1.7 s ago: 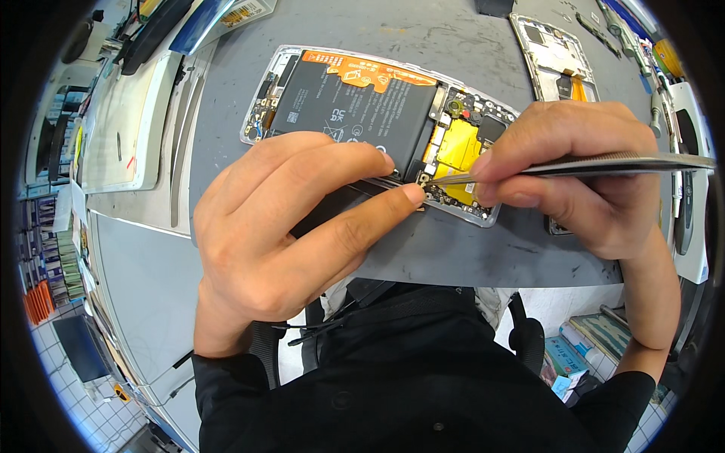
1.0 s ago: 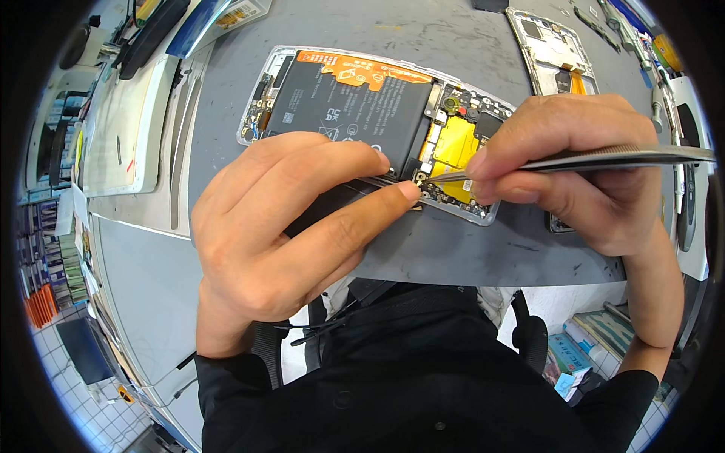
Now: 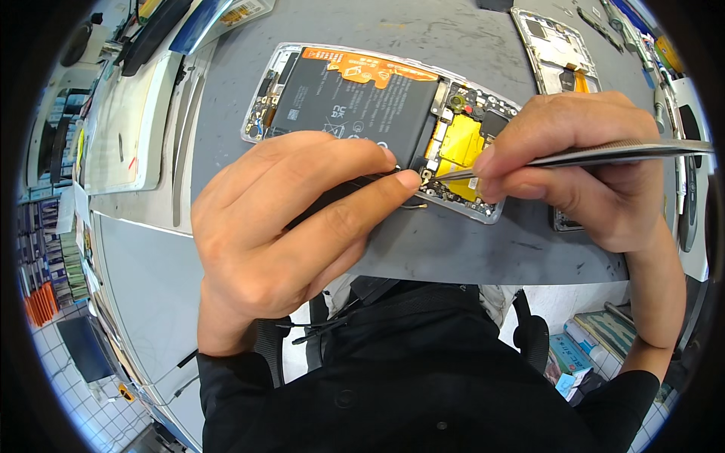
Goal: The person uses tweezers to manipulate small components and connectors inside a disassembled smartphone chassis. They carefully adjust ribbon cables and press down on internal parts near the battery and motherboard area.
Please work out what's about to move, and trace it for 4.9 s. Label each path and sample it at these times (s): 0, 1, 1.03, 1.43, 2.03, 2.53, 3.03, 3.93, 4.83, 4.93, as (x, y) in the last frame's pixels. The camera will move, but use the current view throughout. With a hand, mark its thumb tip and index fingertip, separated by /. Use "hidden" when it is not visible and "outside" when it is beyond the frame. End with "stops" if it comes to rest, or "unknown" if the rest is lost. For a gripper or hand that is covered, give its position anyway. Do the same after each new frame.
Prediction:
metal tweezers: (575, 157) (574, 154) (573, 154) (574, 154) (574, 156) (575, 156) (578, 161) (681, 304) (434, 270) (434, 269)
open smartphone with battery and motherboard: (383, 125) (383, 125) (383, 125) (383, 125) (383, 125) (383, 125) (383, 125) (400, 111) (372, 120) (372, 121)
left hand: (359, 216)/(398, 174) (359, 210)/(401, 173) (359, 209)/(402, 173) (360, 211)/(407, 178) (347, 192)/(405, 179) (343, 189)/(410, 178) (331, 199)/(389, 180) (268, 101)/(343, 19) (230, 203)/(253, 158) (234, 195)/(258, 156)
right hand: (508, 189)/(482, 163) (508, 184)/(481, 163) (508, 184)/(481, 163) (505, 184)/(479, 159) (502, 187)/(474, 162) (504, 189)/(478, 163) (502, 192)/(478, 166) (594, 250)/(566, 203) (451, 227)/(436, 201) (451, 224)/(436, 201)

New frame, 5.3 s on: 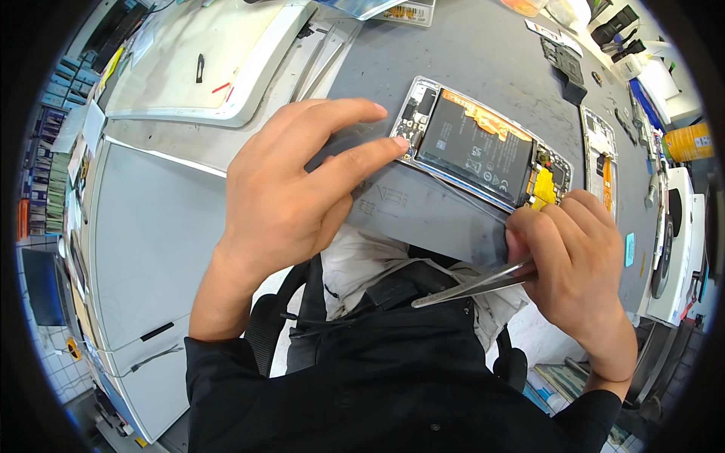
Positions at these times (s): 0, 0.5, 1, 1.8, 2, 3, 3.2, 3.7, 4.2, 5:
metal tweezers: (506, 276) (504, 286) (498, 288) (473, 283) (464, 272) (466, 275) (466, 275) (466, 273) (464, 262) (466, 252)
left hand: (340, 165)/(395, 142) (332, 174)/(392, 151) (332, 173)/(378, 146) (340, 189)/(391, 147) (338, 190)/(391, 148) (326, 171)/(396, 149) (328, 166)/(397, 149) (325, 177)/(397, 152) (326, 171)/(395, 152) (332, 178)/(406, 160)
right hand: (518, 245)/(523, 230) (514, 247)/(512, 226) (506, 253)/(497, 226) (484, 237)/(447, 189) (472, 224)/(441, 175) (471, 224)/(440, 179) (478, 230)/(438, 178) (479, 234)/(435, 182) (484, 225)/(436, 172) (478, 227)/(427, 168)

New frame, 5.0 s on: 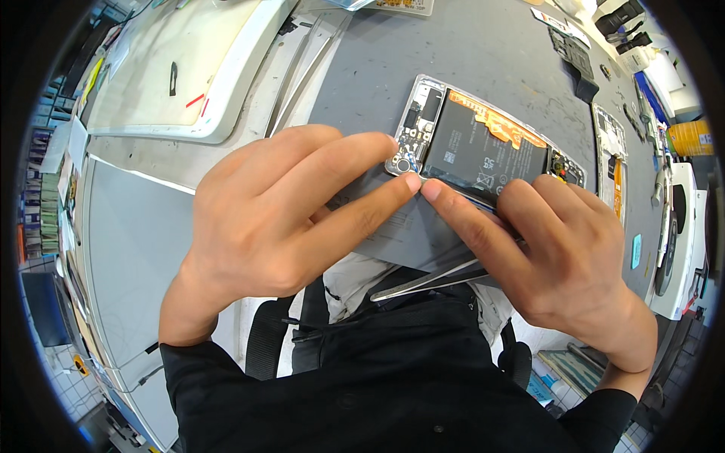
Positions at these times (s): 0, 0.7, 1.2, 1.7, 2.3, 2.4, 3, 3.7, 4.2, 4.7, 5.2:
metal tweezers: (475, 271) (449, 291) (418, 291) (425, 278) (401, 310) (395, 305) (432, 305) (461, 318) (450, 311) (454, 307) (469, 303)
left hand: (325, 195)/(407, 173) (348, 208)/(407, 176) (349, 151)/(432, 62) (354, 166)/(427, 69) (361, 197)/(412, 82) (360, 201)/(408, 83) (366, 203)/(395, 91) (366, 207)/(391, 98) (367, 210)/(386, 98) (366, 207)/(377, 101) (364, 207)/(372, 105)
right hand: (486, 240)/(432, 181) (476, 255)/(438, 183) (448, 257)/(432, 189) (444, 252)/(428, 193) (428, 267)/(437, 211) (427, 266)/(435, 211) (465, 270)/(453, 207) (489, 271)/(478, 215) (478, 267)/(464, 210) (481, 266)/(471, 208) (502, 275)/(486, 208)

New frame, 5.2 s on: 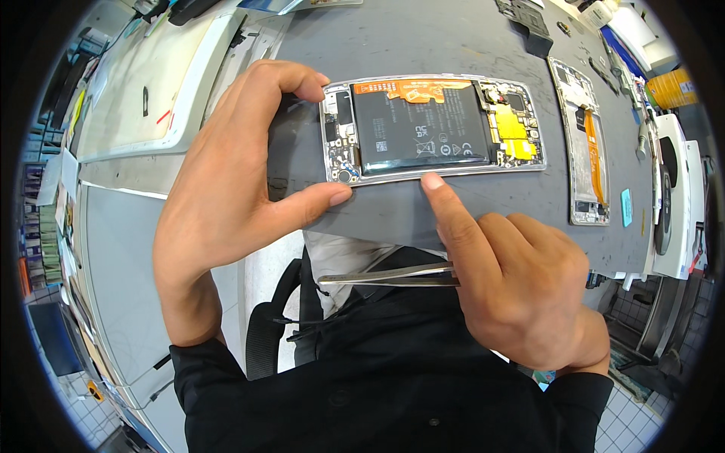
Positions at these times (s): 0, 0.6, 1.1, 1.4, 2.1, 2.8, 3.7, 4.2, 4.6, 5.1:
metal tweezers: (436, 275) (443, 272) (441, 277) (426, 280) (419, 274) (409, 279) (399, 277) (389, 280) (389, 281) (444, 274)
right hand: (472, 244)/(437, 173) (473, 233)/(444, 170) (463, 232)/(441, 173) (452, 240)/(441, 178) (443, 229)/(433, 172) (439, 231)/(427, 173) (430, 230)/(417, 173) (414, 233)/(401, 179) (409, 232)/(400, 177) (462, 228)/(456, 172)

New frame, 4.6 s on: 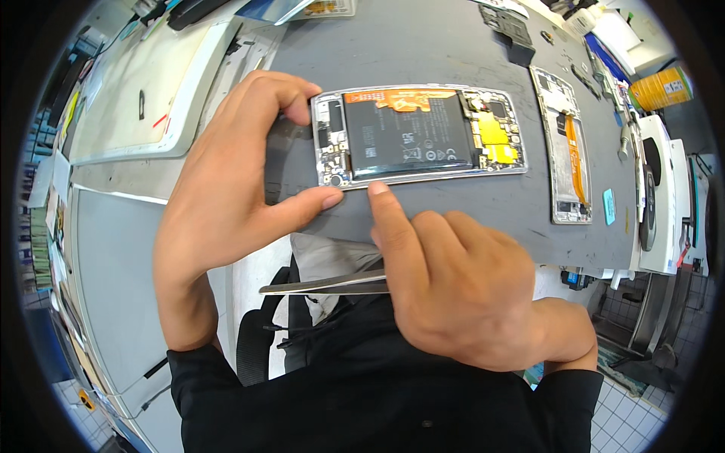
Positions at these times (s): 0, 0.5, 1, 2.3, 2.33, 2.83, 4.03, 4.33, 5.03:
metal tweezers: (379, 282) (432, 275) (443, 272) (462, 266) (462, 266) (474, 265) (479, 272) (518, 304) (647, 178)
left hand: (311, 194)/(298, 120) (314, 197)/(292, 119) (312, 199)/(291, 119) (307, 198)/(290, 119) (307, 198)/(292, 117) (379, 182)/(418, 78) (372, 186)/(420, 140) (401, 230)/(447, 188) (397, 215)/(451, 178)
right hand: (398, 235)/(389, 182) (449, 231)/(442, 177) (463, 230)/(452, 178) (481, 227)/(467, 177) (481, 227)/(466, 176) (484, 227)/(470, 174) (486, 251)/(462, 195) (529, 257)/(519, 200) (670, 165)/(597, 148)

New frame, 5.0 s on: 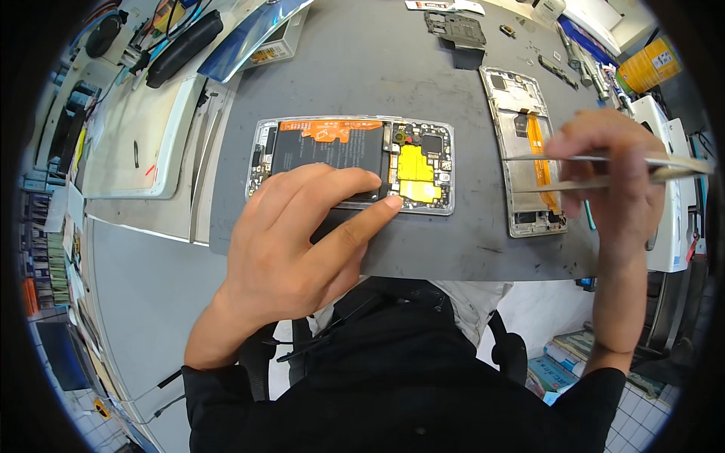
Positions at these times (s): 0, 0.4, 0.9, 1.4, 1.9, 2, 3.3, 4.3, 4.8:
metal tweezers: (612, 170) (530, 129) (522, 135) (514, 143) (511, 138) (512, 139) (517, 140) (522, 150) (527, 165)
left hand: (345, 239)/(385, 201) (340, 243)/(381, 200) (337, 242)/(383, 198) (339, 241)/(376, 201) (330, 242)/(381, 200) (330, 243)/(381, 199) (331, 239)/(385, 200) (333, 234)/(385, 200) (294, 224)/(331, 181)
right hand: (637, 148)/(549, 144) (447, 160)/(431, 144) (441, 192)/(433, 165) (433, 194)/(429, 176) (433, 186)/(429, 168) (434, 186)/(430, 169) (431, 194)/(430, 183) (434, 197)/(438, 187) (441, 202)/(447, 188)

